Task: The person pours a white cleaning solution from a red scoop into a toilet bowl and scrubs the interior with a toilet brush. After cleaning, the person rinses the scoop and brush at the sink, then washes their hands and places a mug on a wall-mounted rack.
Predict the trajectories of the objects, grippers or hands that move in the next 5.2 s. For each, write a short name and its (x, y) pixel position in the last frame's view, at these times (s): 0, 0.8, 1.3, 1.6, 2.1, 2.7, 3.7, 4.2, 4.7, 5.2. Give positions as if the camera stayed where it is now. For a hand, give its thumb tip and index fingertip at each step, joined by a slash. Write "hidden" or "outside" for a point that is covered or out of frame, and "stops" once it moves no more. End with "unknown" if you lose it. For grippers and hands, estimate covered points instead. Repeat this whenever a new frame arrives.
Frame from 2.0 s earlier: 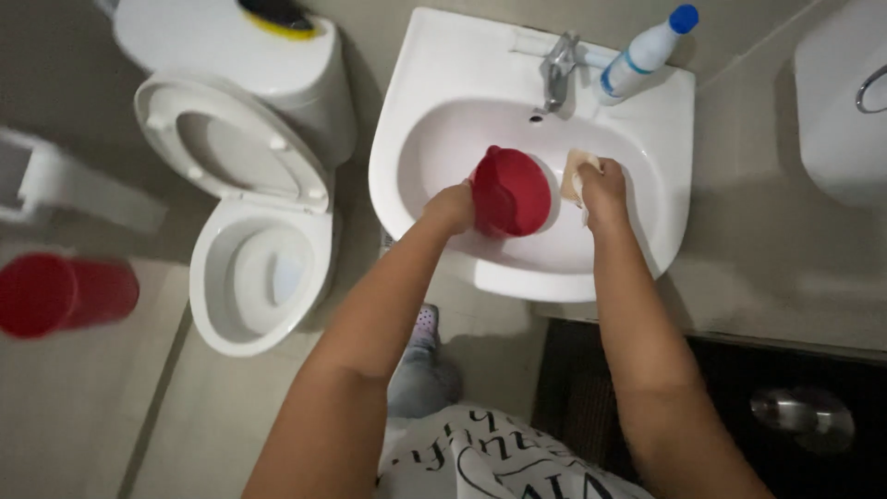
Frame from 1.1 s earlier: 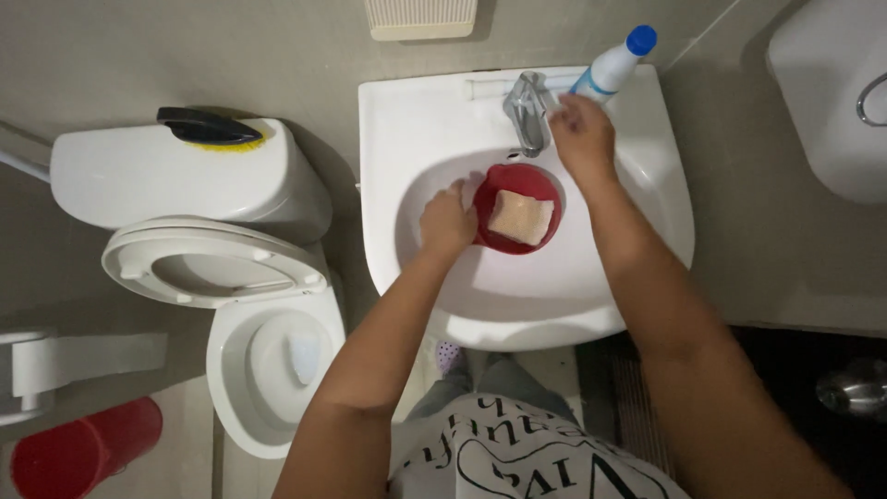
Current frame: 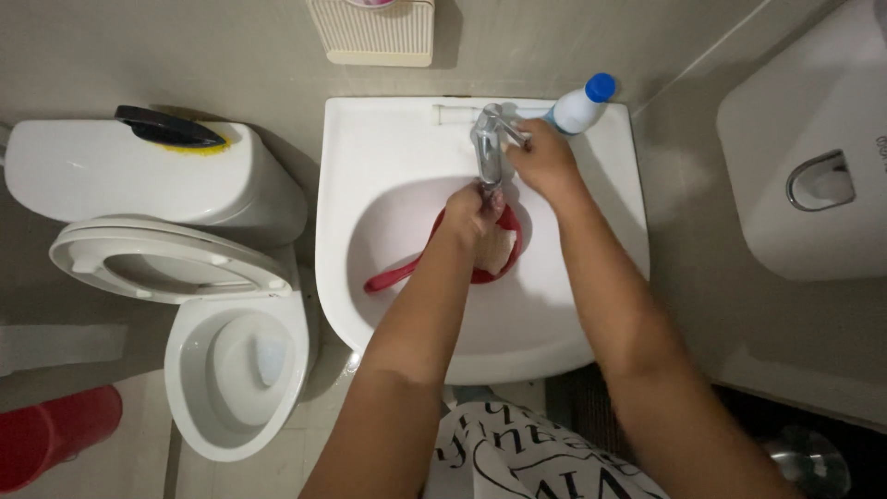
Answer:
chrome faucet lever: (510, 129) (528, 131) stops
cream ribbed soap box lid: (376, 32) (376, 32) (376, 32) (376, 32) (376, 32) (376, 32) (376, 32) (376, 32) (376, 32) (420, 56)
left hand: (481, 183)/(494, 181) (468, 194)/(478, 185) (498, 219)/(490, 203) (493, 218)/(486, 218) (445, 167)/(449, 163) (418, 68)/(423, 62) (367, 18)/(367, 55) (372, 34)/(380, 46) (359, 24)/(345, 47) (356, 31)/(367, 29)
right hand: (512, 148)/(516, 132) (482, 183)/(485, 200) (460, 223)/(464, 196) (466, 195)/(463, 199) (492, 190)/(484, 190) (476, 199)/(474, 203) (473, 208)/(470, 214) (456, 194)/(451, 198) (454, 181)/(453, 184) (464, 80)/(479, 61)

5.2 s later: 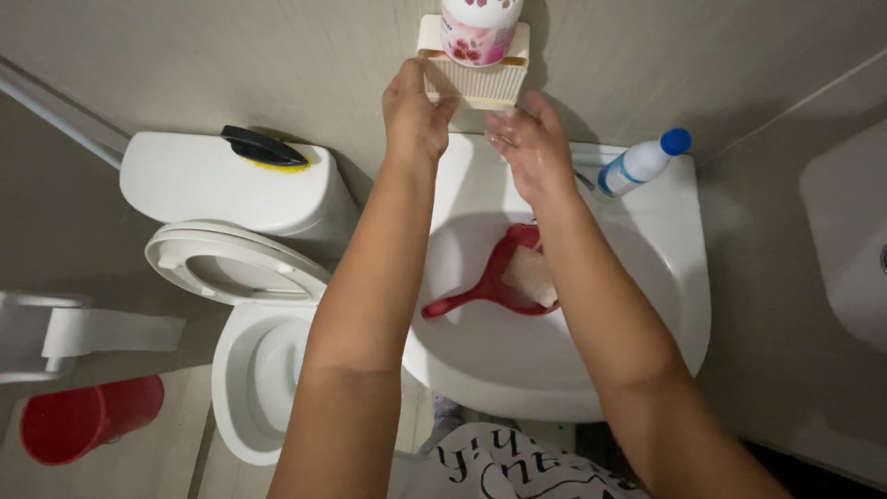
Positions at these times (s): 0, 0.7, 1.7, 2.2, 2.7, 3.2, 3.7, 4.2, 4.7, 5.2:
pink and white floral air freshener: (480, 29) (471, 76) (479, 75) (595, 60) (561, 88) (505, 123) (463, 142) (453, 155) (453, 155) hidden
cream ribbed soap box lid: (474, 83) (434, 78) (436, 64) (460, 65) (460, 65) (460, 65) (460, 65) (460, 65) (460, 76) (446, 99)
left hand: (414, 58)/(424, 56) (422, 64)/(401, 84) (444, 61)/(416, 92) (444, 72)/(411, 85) (427, 73)/(406, 74) (418, 93)/(404, 75) (426, 114)/(416, 77) (423, 110)/(411, 88) (426, 105)/(448, 104) (399, 107)/(430, 104)
right hand: (515, 107)/(531, 89) (520, 84)/(537, 60) (469, 131)/(505, 37) (563, 91)/(633, 43) (539, 112)/(585, 72) (494, 149)/(533, 110) (453, 166)/(499, 123) (507, 92)/(546, 48) (481, 107)/(471, 53) (458, 104)/(474, 71)

